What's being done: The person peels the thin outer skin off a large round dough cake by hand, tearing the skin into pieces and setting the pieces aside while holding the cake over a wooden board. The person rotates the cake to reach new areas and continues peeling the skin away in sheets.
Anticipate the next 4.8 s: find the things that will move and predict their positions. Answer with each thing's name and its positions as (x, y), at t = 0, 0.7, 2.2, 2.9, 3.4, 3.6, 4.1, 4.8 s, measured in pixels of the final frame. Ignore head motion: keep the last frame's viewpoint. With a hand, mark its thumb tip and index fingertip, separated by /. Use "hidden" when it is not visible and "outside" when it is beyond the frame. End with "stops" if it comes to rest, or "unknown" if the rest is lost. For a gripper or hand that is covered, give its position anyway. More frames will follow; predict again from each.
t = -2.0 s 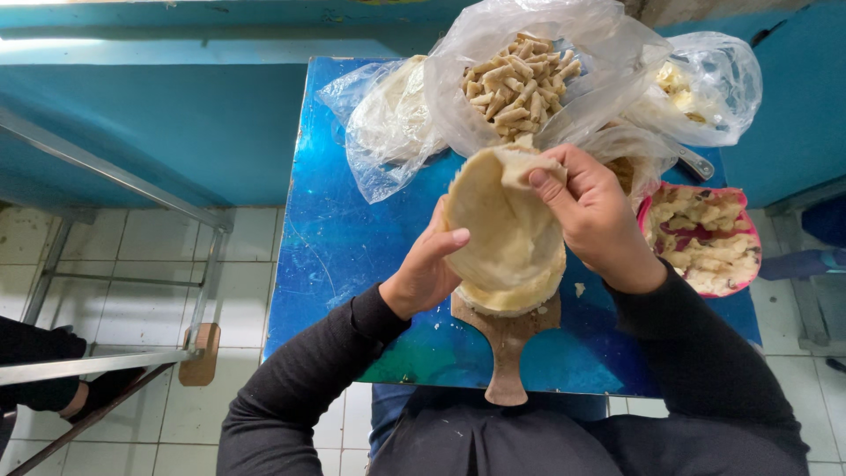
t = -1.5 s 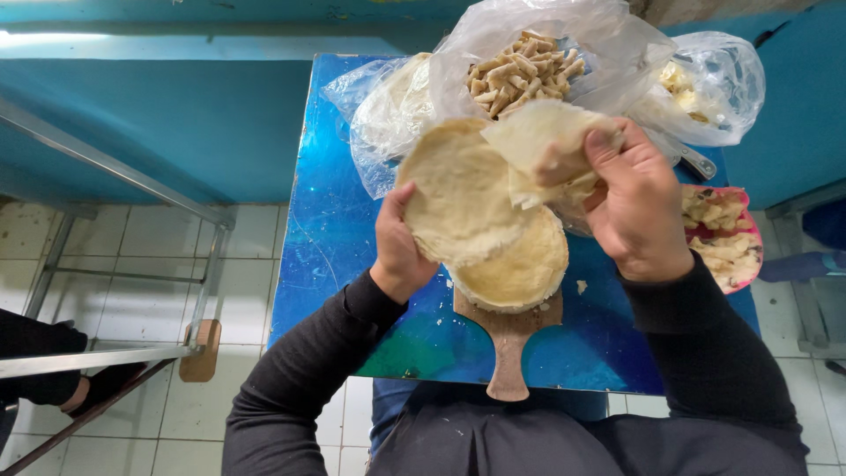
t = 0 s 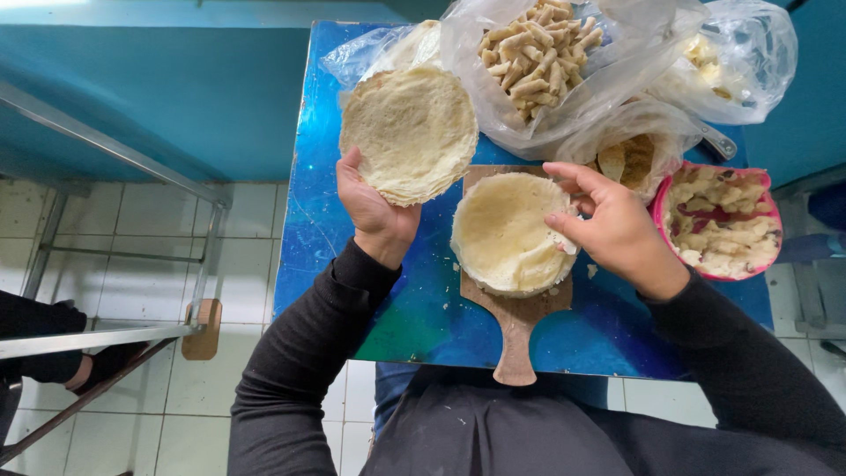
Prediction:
stack of round dough wrappers: (410, 135) (460, 156) (509, 186) (512, 185) (491, 191) (495, 208) (507, 218) (497, 204)
thin dough sheet: (513, 231) (519, 239) (526, 269) stops
thin dough sheet: hidden hidden hidden (514, 234) (552, 189) stops
left hand: (354, 148)/(381, 113) (395, 164)/(434, 136) (501, 239)/(486, 156) (500, 274)/(504, 179) (470, 235)/(483, 162) (469, 236)/(496, 171) (491, 242)/(508, 182) (480, 225)/(493, 163)
right hand: (546, 221)/(542, 166) (554, 280)/(554, 268) (520, 234)/(520, 220) (523, 223)/(520, 211) (590, 142)/(568, 143) (571, 153)/(547, 162) (522, 180)/(548, 178) (539, 184)/(542, 168)

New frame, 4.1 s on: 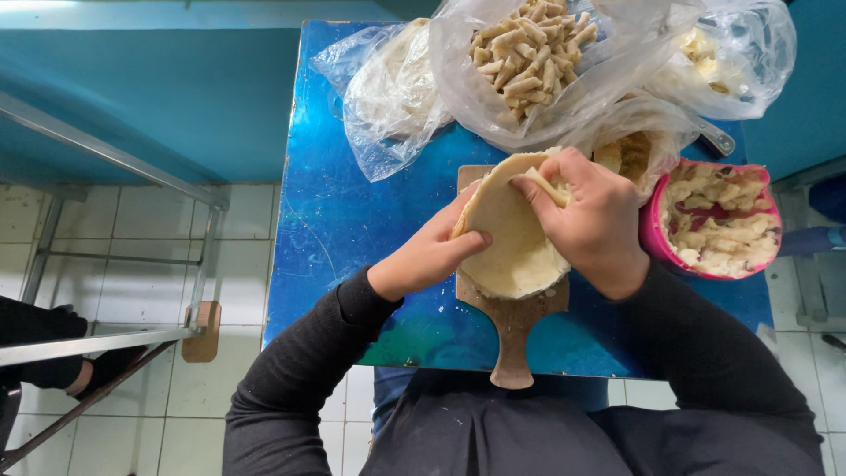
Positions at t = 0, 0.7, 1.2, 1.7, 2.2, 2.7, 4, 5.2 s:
stack of round dough wrappers: (502, 218) (493, 205) (472, 165) (408, 116) (423, 124) (492, 171) (518, 182) (519, 174)
thin dough sheet: (545, 196) (548, 193) (583, 133) (555, 179) (509, 237) (516, 277) stops
left hand: (486, 243)/(503, 182) (475, 226)/(487, 163) (436, 190)/(448, 150) (379, 152)/(393, 119) (392, 158)/(407, 128) (450, 189)/(466, 157) (507, 261)/(476, 160) (485, 255)/(477, 168)
right hand: (517, 180)/(543, 178) (534, 184)/(537, 168) (631, 103)/(615, 98) (616, 142)/(590, 134) (519, 212)/(501, 166) (515, 248)/(513, 234) (502, 254)/(499, 236) (512, 223)/(503, 193)

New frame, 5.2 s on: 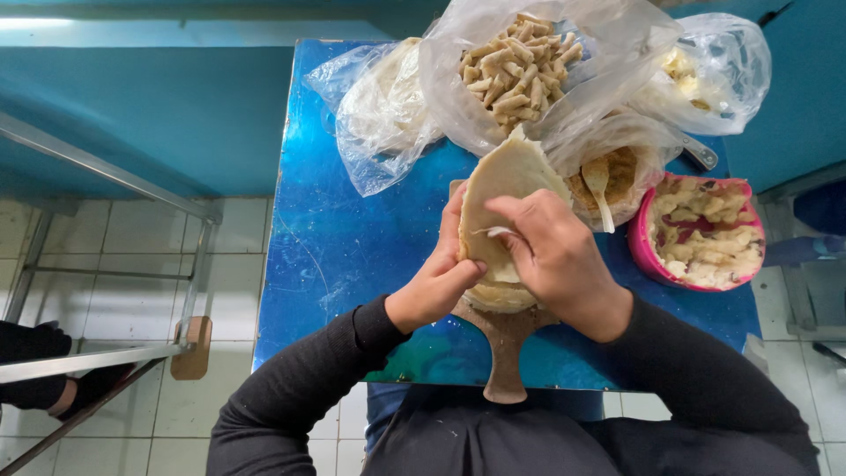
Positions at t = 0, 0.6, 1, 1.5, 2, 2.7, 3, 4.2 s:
stack of round dough wrappers: (509, 188) (509, 189) (512, 196) (488, 220) (480, 222) (443, 181) (414, 165) (419, 161)
thin dough sheet: (497, 249) (494, 244) (508, 244) (528, 223) (547, 209) (562, 153) (628, 132) (498, 244)
left hand: (477, 268)/(468, 182) (473, 261)/(484, 186) (479, 270)/(494, 199) (468, 258)/(483, 193) (452, 224)/(473, 195) (392, 186)/(418, 162) (370, 174)/(395, 148) (371, 170)/(397, 141)
right hand: (503, 236)/(493, 207) (490, 243)/(487, 214) (503, 251)/(498, 220) (522, 189)/(528, 180) (578, 150)/(563, 161) (641, 109)/(620, 105) (693, 90)/(669, 86) (489, 284)/(496, 273)

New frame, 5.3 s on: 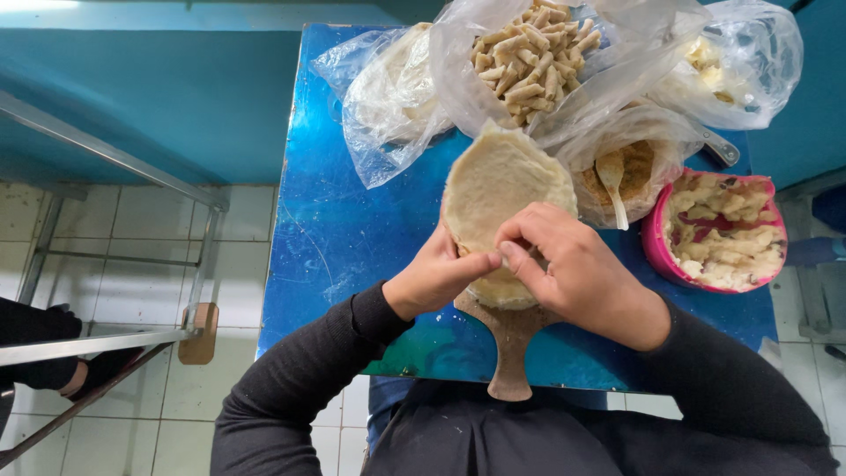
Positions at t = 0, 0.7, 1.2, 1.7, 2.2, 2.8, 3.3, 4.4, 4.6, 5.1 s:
stack of round dough wrappers: (506, 189) (511, 196) (527, 202) (527, 199) (511, 179) (503, 203) (481, 196) (499, 220) (491, 220) (466, 186)
thin dough sheet: hidden hidden hidden hidden (501, 241) (519, 233) (529, 197) (538, 215) (541, 207) (557, 181)
left hand: (495, 259)/(484, 178) (467, 267)/(481, 181) (497, 292)/(488, 183) (486, 261)/(492, 184) (464, 239)/(486, 176) (475, 230)/(493, 183) (453, 211)/(462, 168) (485, 245)/(486, 186) (472, 236)/(485, 188) (419, 189)/(443, 160)
right hand: (504, 253)/(507, 247) (510, 252)/(512, 232) (497, 264)/(503, 253) (497, 263)/(500, 254) (528, 224)/(536, 208) (523, 201)/(530, 198) (547, 169)/(541, 168) (536, 178)/(541, 178) (508, 205)/(539, 175) (599, 126)/(610, 135)

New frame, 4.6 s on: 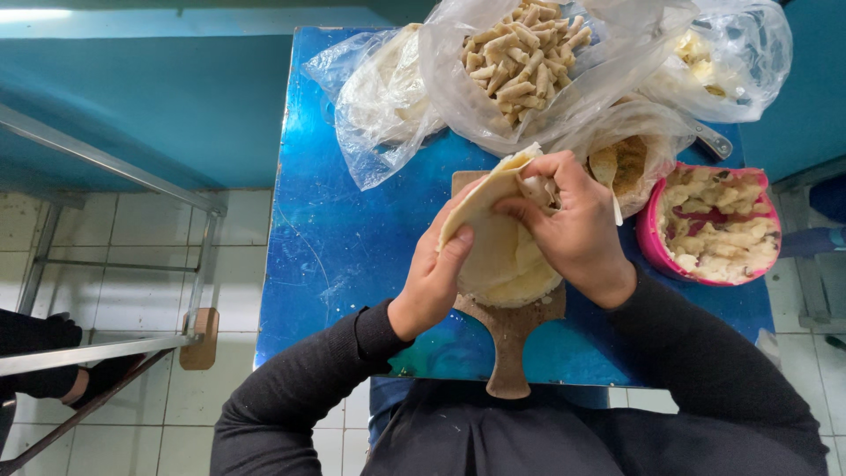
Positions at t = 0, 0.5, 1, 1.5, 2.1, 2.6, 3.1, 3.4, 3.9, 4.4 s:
stack of round dough wrappers: (486, 218) (461, 185) (463, 188) (488, 217) (420, 165) (400, 136) (401, 135) (404, 135) (404, 133) (407, 196)
thin dough sheet: (535, 205) (551, 178) (544, 183) (589, 222) (574, 198) (506, 238) (501, 237) (501, 238) (559, 225) (559, 225)
left hand: (468, 235)/(480, 187) (414, 190)/(438, 160) (418, 195)/(437, 164) (436, 192)/(470, 177) (373, 141)/(414, 123) (351, 127)/(385, 106) (353, 128)/(385, 105) (356, 128)/(389, 105) (355, 127)/(389, 105) (362, 226)/(395, 188)
right hand: (502, 203)/(532, 173) (591, 122)/(602, 131) (520, 210)/(550, 185) (575, 238)/(589, 214) (565, 184)/(551, 183) (529, 211)/(525, 164) (502, 279)/(507, 263) (498, 266)/(495, 252) (523, 263)/(519, 248) (525, 253)/(515, 230)

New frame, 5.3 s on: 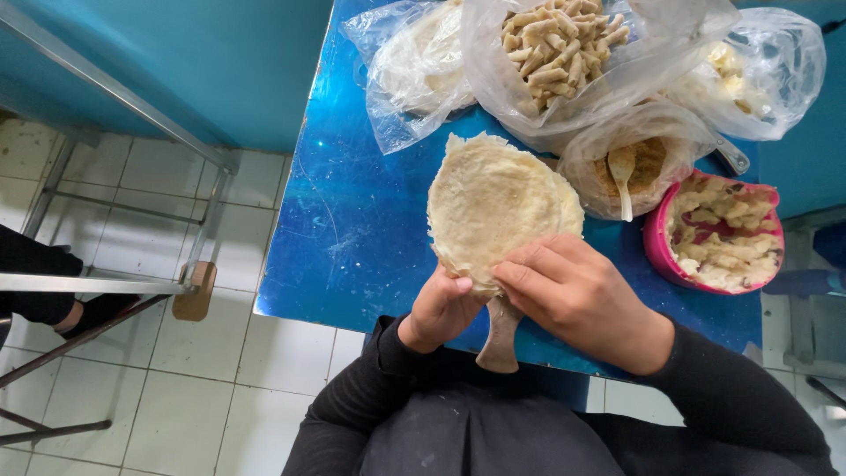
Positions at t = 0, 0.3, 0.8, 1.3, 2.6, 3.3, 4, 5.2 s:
stack of round dough wrappers: (496, 212) (504, 213) (510, 215) (521, 220) (501, 236) (509, 178) (474, 140) (487, 144)
thin dough sheet: hidden hidden hidden (503, 287) (541, 242) (541, 175) (612, 113) (517, 238)
left hand: (463, 283)/(491, 224) (470, 287)/(494, 232) (475, 289)/(495, 230) (484, 303)/(510, 242) (470, 273)/(502, 238) (494, 198)/(514, 158) (438, 152)/(463, 132) (444, 151)/(480, 137)
right hand: (510, 293)/(498, 271) (506, 297)/(499, 271) (516, 292)/(505, 274) (507, 286)/(512, 264) (556, 204)/(565, 202) (545, 162)/(544, 144) (683, 90)/(672, 87) (550, 199)/(559, 175)

